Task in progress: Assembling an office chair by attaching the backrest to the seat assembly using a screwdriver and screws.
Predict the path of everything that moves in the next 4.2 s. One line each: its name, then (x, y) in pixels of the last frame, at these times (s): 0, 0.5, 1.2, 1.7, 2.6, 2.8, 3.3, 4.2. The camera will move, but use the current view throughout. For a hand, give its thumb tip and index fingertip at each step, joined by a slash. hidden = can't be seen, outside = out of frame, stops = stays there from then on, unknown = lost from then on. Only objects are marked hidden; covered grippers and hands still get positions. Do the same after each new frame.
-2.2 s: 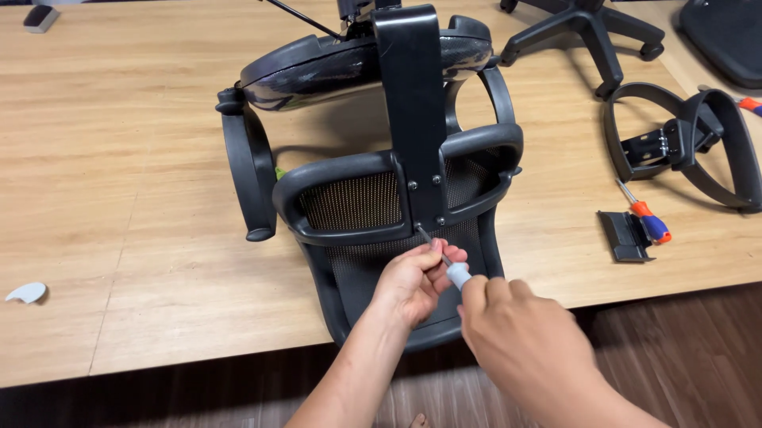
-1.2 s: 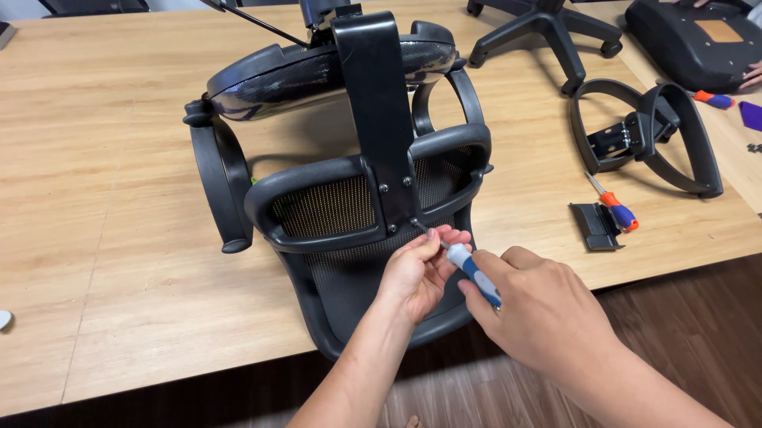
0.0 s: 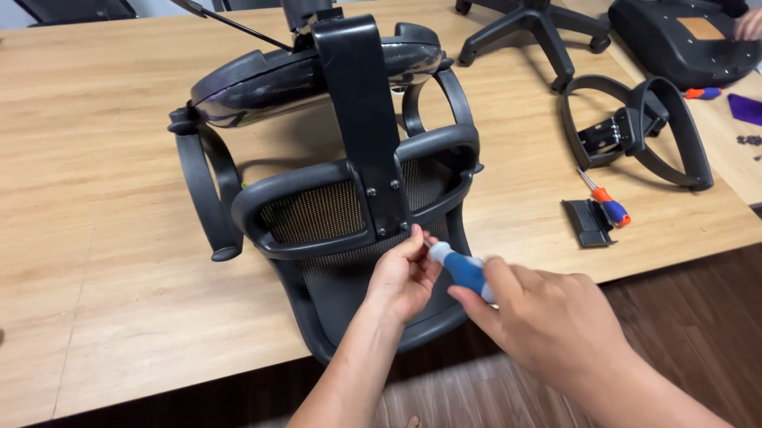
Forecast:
blue and grey screwdriver: (451, 260) (443, 260) (448, 264) (445, 266) (443, 264) (441, 256) (439, 263) (437, 267)
right hand: (467, 292)/(505, 285) (467, 307)/(457, 258) (457, 298)/(512, 300) (456, 304)/(494, 285) (447, 294)/(477, 279) (448, 313)/(461, 269) (439, 282)/(461, 267) (433, 283)/(452, 268)

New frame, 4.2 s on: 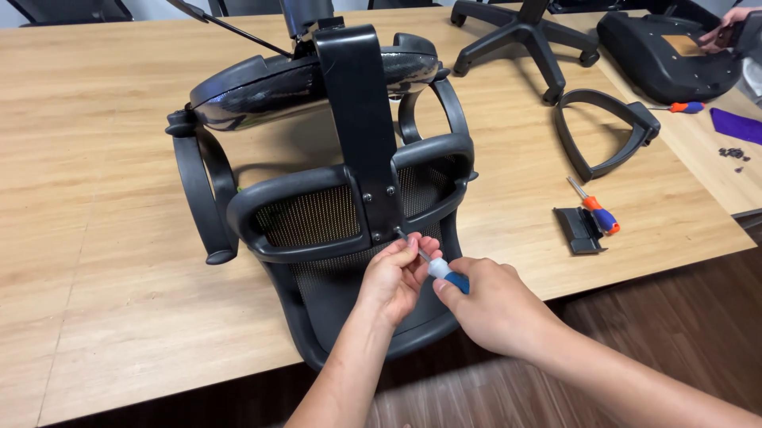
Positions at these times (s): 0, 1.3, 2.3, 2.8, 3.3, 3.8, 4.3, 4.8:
black mesh-back office chair: (341, 184) (344, 182) (380, 178) (369, 157) (368, 152) (371, 176) (358, 176) (366, 169)
blue and grey screwdriver: (439, 269) (437, 218) (406, 210) (437, 182) (473, 180) (487, 180) (500, 247) (507, 259)
left hand: (413, 239)/(422, 236) (390, 204)/(368, 208) (404, 201)/(353, 206) (391, 151)/(345, 176) (376, 150)/(338, 165) (380, 183)/(349, 190) (371, 187)/(340, 192) (373, 189)/(346, 184)
right hand: (435, 284)/(454, 270) (418, 233)/(430, 220) (415, 224)/(414, 210) (434, 199)/(435, 178) (470, 186)/(475, 170) (479, 186)/(490, 168) (492, 249)/(503, 237) (514, 247)/(528, 238)

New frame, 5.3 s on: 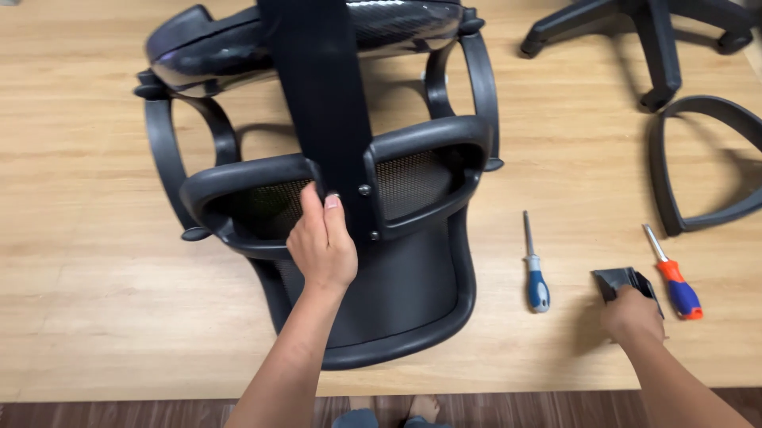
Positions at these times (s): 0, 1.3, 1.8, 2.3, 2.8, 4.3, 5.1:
black mesh-back office chair: (337, 169) (328, 184) (328, 184) (328, 184) (328, 184) (345, 132) (359, 117)
black plastic bracket cover: (624, 289) (238, 347) (266, 331) (263, 298) (257, 261) (196, 130) (197, 16)
left hand: (330, 198)/(324, 182) (364, 238)/(353, 192) (366, 243)/(347, 191) (372, 250)/(340, 194) (370, 230)/(345, 195) (354, 221)/(308, 199) (221, 189)/(192, 138)
right hand: (612, 304)/(623, 294) (415, 234)/(407, 198) (393, 243)/(404, 199) (391, 233)/(402, 190) (378, 240)/(390, 176) (385, 147)/(414, 176) (484, 114)/(473, 115)

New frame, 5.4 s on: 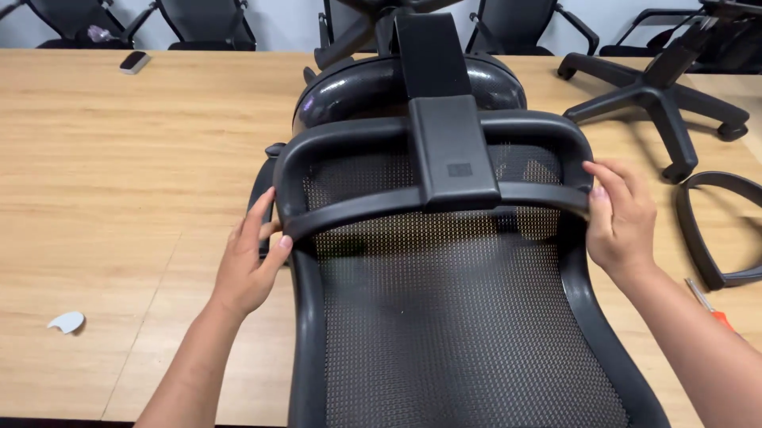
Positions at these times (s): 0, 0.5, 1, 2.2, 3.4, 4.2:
black mesh-back office chair: (441, 196) (443, 213) (434, 160) outside outside outside
black plastic bracket cover: (454, 153) (455, 172) (441, 103) hidden hidden hidden
left hand: (290, 242)/(273, 191) (266, 264)/(253, 235) (270, 233)/(269, 233) outside outside outside
right hand: (596, 195)/(583, 172) (599, 254)/(597, 254) (580, 219)/(592, 197) outside outside outside

